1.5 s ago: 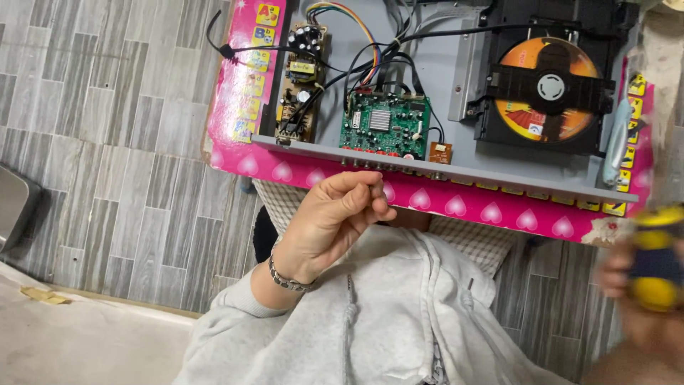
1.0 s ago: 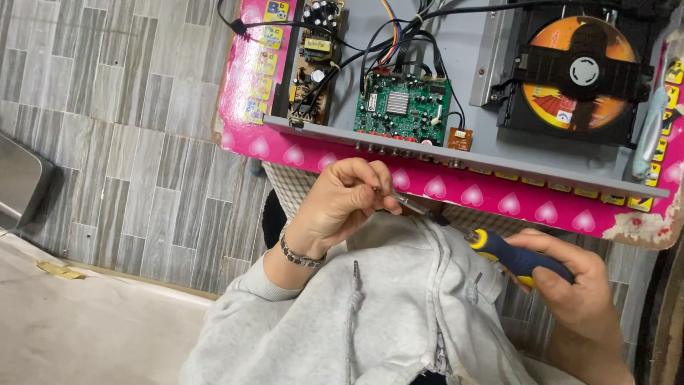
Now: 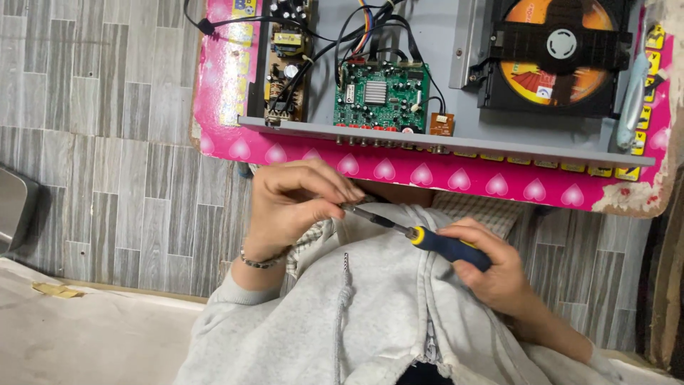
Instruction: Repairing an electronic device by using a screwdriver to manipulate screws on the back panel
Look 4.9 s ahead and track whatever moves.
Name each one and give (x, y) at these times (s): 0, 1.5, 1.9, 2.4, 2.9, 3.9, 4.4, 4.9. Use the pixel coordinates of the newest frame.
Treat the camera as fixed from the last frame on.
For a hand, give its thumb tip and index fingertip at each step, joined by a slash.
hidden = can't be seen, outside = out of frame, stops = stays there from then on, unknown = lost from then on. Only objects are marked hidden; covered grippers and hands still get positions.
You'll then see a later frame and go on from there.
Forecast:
blue and yellow screwdriver: (423, 237) (405, 215) (397, 234) (394, 226) (414, 225) (432, 218) (430, 214) (430, 212)
small metal screw: (344, 205) (339, 163) (332, 175) (335, 163) (380, 155) (419, 139) (413, 134) (417, 131)
left hand: (349, 214)/(343, 203) (327, 162)/(338, 157) (326, 177)/(331, 172) (327, 168)/(334, 164) (371, 156)/(378, 151) (413, 153)/(416, 140) (419, 162)/(433, 156) (422, 159)/(434, 159)
right hand: (446, 261)/(437, 232) (437, 258)/(428, 220) (441, 64)/(409, 23) (427, 53)/(387, 4) (434, 273)/(424, 240) (447, 265)/(434, 252) (445, 258)/(429, 242) (427, 267)/(431, 244)

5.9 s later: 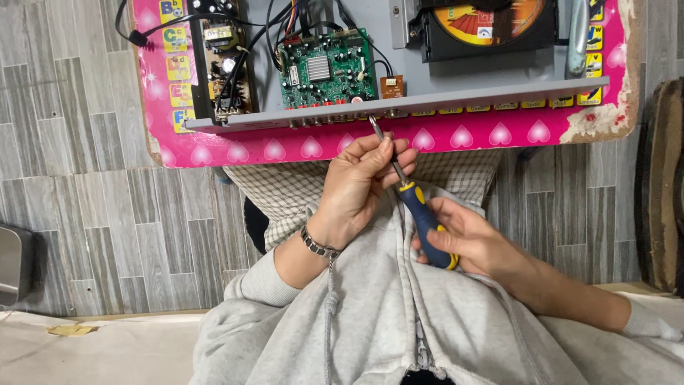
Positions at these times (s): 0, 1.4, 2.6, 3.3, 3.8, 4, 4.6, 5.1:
blue and yellow screwdriver: (408, 192) (401, 208) (384, 210) (383, 208) (380, 210) (378, 208) stops
small metal screw: (371, 118) (371, 133) (374, 131) (376, 126) (372, 128) (373, 127) stops
left hand: (383, 142)/(389, 136) (363, 159)/(365, 160) (378, 178)/(386, 174) (371, 179)/(387, 169) (375, 183)/(379, 173) (376, 177)/(378, 170) (374, 169)/(376, 165) (374, 168)/(378, 161)
right hand: (432, 232)/(417, 212) (420, 226)/(402, 225) (399, 243)/(379, 239) (396, 246)/(373, 233) (393, 239)/(370, 240) (388, 241)/(368, 233) (391, 244)/(369, 237) (399, 227)/(370, 231)

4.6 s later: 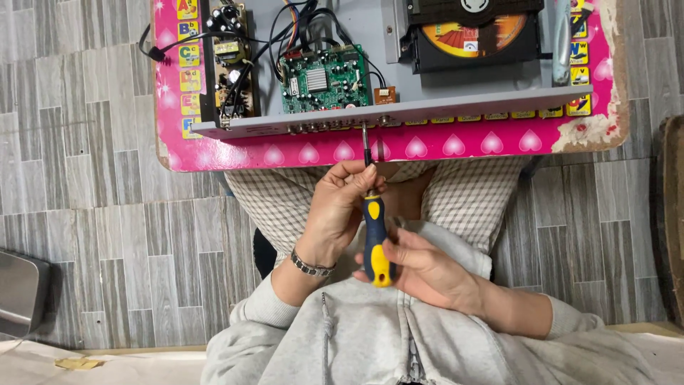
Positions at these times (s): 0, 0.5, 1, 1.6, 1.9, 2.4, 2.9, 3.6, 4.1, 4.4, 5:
left hand: (368, 166)/(370, 165) (367, 164)/(373, 160) (249, 76)/(264, 59) (266, 73)/(264, 16) (264, 79)/(274, 14) (262, 75)/(276, 22) (261, 74)/(277, 25) (269, 73)/(282, 26) (263, 68)/(281, 25) stops
right hand: (385, 238)/(364, 234) (393, 223)/(365, 230) (390, 239)/(370, 230) (387, 248)/(371, 235) (388, 242)/(368, 232) (398, 235)/(380, 229) (401, 228)/(377, 229) (409, 224)/(388, 223) (412, 219)/(386, 220) (404, 230)/(389, 219) (403, 234)/(388, 222)

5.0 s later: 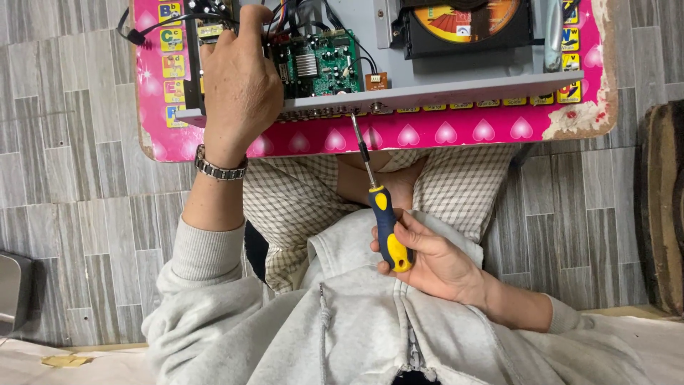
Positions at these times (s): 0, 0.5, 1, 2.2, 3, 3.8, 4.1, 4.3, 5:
blue and yellow screwdriver: (378, 195) (372, 209) (353, 223) (359, 199) (357, 192) stops
small metal screw: (353, 113) (337, 125) hidden (331, 123) (328, 117) hidden hidden hidden hidden
left hand: (253, 62)/(269, 17) (299, 139)/(315, 133) (294, 150)/(311, 149) (324, 134)/(335, 122) (334, 151)/(347, 140) (303, 42)/(308, 30) (303, 45)/(312, 34) (300, 47)/(316, 33) (300, 48)/(317, 29)
right hand: (399, 229)/(383, 216) (395, 239)/(382, 221) (382, 251)/(370, 238) (373, 224)/(368, 222) (371, 228)/(364, 220) (373, 232)/(362, 225) (372, 244)/(364, 225) (372, 240)/(362, 226) (376, 235)/(360, 221)

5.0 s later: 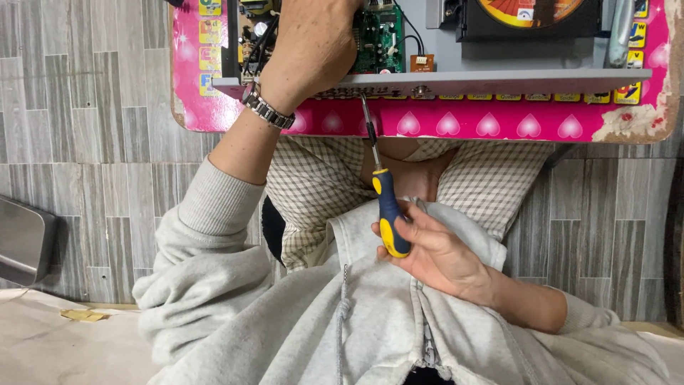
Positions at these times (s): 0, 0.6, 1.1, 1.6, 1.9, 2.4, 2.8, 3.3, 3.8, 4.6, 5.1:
right hand: (401, 224)/(385, 208) (404, 219)/(388, 212) (411, 212)/(384, 216) (411, 217)/(381, 220) (410, 226)/(385, 215) (408, 232)/(385, 229) (409, 237)/(388, 217) (413, 223)/(383, 224) (407, 238)/(379, 226) (410, 224)/(397, 209) (417, 215)/(395, 209)

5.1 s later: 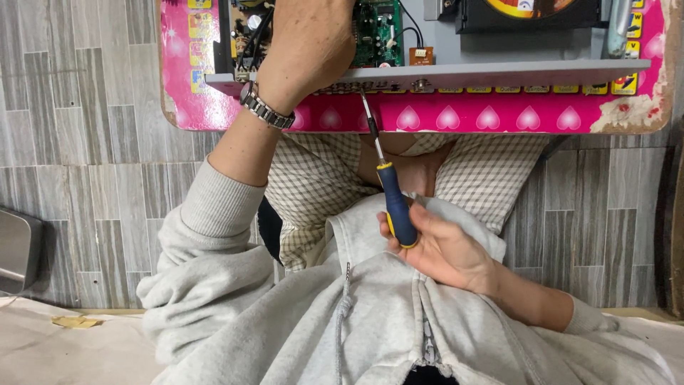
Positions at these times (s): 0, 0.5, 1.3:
left hand: (337, 13)/outside (335, 13)/outside (341, 161)/(345, 161)
right hand: (415, 210)/(392, 205) (411, 213)/(383, 221) (405, 214)/(382, 207)

